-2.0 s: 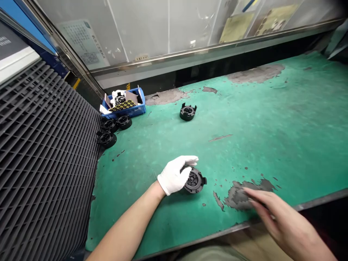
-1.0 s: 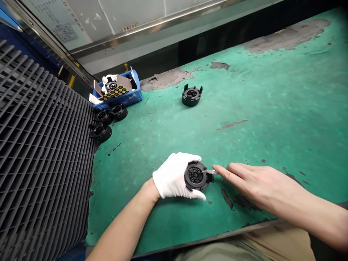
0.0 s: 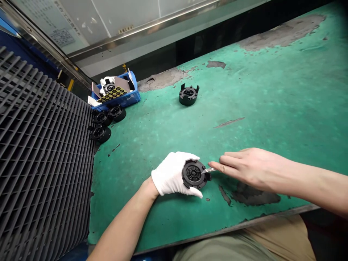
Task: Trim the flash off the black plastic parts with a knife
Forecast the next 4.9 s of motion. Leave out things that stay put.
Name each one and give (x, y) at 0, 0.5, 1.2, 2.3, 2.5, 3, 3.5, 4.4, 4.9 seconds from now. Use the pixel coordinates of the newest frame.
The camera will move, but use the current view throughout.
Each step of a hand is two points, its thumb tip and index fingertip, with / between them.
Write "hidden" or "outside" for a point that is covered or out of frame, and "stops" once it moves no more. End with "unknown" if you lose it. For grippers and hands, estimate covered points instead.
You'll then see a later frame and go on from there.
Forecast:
round black plastic part with tabs: (195, 174) (195, 171) (195, 172) (211, 166) (206, 165) (204, 173) stops
slim metal trimming knife: (211, 170) (216, 176) (212, 172) (243, 162) (235, 159) (223, 174) (220, 173) (224, 173) hidden
left hand: (206, 204)/(198, 161) (209, 200)/(194, 162) (208, 194)/(196, 165) (229, 192)/(205, 151) (212, 181)/(206, 148) (197, 188)/(207, 151) (198, 188)/(211, 152) stops
right hand: (232, 163)/(207, 163) (235, 184)/(214, 170) (236, 179)/(215, 171) (253, 169)/(239, 159) (246, 169)/(229, 160) (245, 177)/(220, 165) (253, 177)/(221, 169) (252, 175)/(223, 167) unknown

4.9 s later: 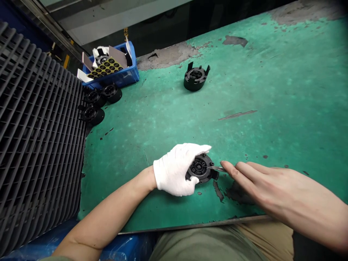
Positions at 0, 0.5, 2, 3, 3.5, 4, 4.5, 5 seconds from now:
left hand: (193, 180)/(212, 148) (192, 180)/(212, 149) (192, 180)/(210, 150) (210, 193)/(197, 160) (211, 192)/(198, 162) (212, 194)/(202, 157) (213, 194)/(203, 145) (216, 186)/(205, 155)

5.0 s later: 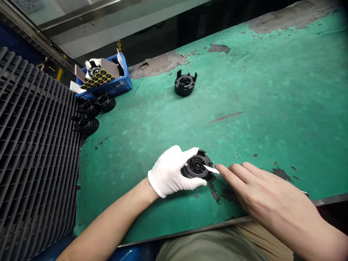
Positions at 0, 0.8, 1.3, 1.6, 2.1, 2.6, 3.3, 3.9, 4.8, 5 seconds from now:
slim metal trimming knife: (215, 171) (227, 166) (215, 165) (213, 166) (214, 165) (214, 165) (214, 166) (227, 152) (239, 175) (246, 170)
left hand: (212, 187)/(199, 158) (204, 177)/(201, 156) (210, 194)/(199, 151) (211, 193)/(199, 152) (210, 190)/(201, 156) (211, 191)/(201, 154) (209, 191)/(200, 154) (212, 191)/(199, 152) (213, 192)/(200, 151) (208, 194)/(195, 146)
right hand: (244, 179)/(221, 166) (237, 171)/(226, 163) (235, 168)/(217, 162) (243, 169)/(217, 162) (240, 167)/(215, 162) (246, 168)/(217, 161) (240, 166)/(212, 158) (236, 156)/(223, 152) (231, 176)/(219, 163) (243, 177)/(233, 155)

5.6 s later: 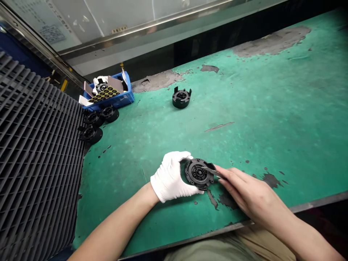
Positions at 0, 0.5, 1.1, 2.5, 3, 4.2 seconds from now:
left hand: (205, 195)/(192, 156) (207, 201)/(197, 162) (208, 199)/(200, 164) (207, 198)/(200, 164) (207, 197)/(200, 165) (207, 195)/(197, 162)
right hand: (224, 179)/(212, 169) (240, 187)/(218, 172) (237, 169)/(212, 169) (238, 169)/(217, 167) (241, 170)/(216, 166) (251, 177)/(219, 169)

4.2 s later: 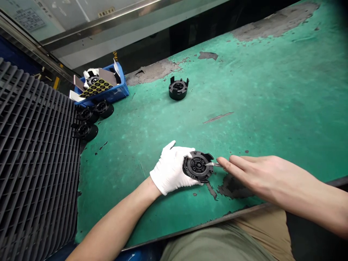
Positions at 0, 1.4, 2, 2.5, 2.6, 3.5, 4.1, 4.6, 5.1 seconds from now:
slim metal trimming knife: (216, 165) (216, 166) (218, 162) (215, 172) (213, 171) (212, 167) (222, 167) (216, 164) (215, 165)
left hand: (206, 186)/(196, 154) (206, 190)/(191, 157) (206, 190)/(187, 164) (209, 191)/(193, 149) (208, 191)/(196, 147) (209, 195)/(198, 149) (203, 182)/(204, 153) (208, 196)/(203, 154) (208, 195)/(203, 155)
right hand: (250, 167)/(218, 160) (243, 170)/(219, 163) (236, 162)/(220, 162) (226, 175)/(215, 166) (230, 175)/(215, 168) (232, 169)/(219, 172) (229, 171)/(221, 165) (231, 165)/(216, 162) (238, 165)/(215, 162)

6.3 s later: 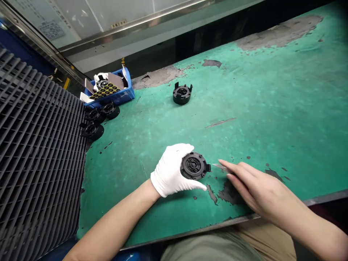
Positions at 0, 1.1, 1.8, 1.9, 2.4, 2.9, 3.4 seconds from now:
slim metal trimming knife: (222, 167) (210, 164) (212, 174) (211, 171) (205, 169) (206, 167) (227, 167)
left hand: (207, 198)/(193, 150) (208, 194)/(194, 150) (208, 192)/(188, 159) (207, 190)/(188, 158) (210, 187)/(192, 164) (205, 181)/(188, 156) (190, 183)/(198, 149)
right hand: (229, 176)/(218, 163) (233, 160)/(208, 159) (220, 185)/(209, 165) (218, 182)/(207, 163) (230, 181)/(208, 171) (234, 179)/(211, 171) (234, 173)/(223, 162)

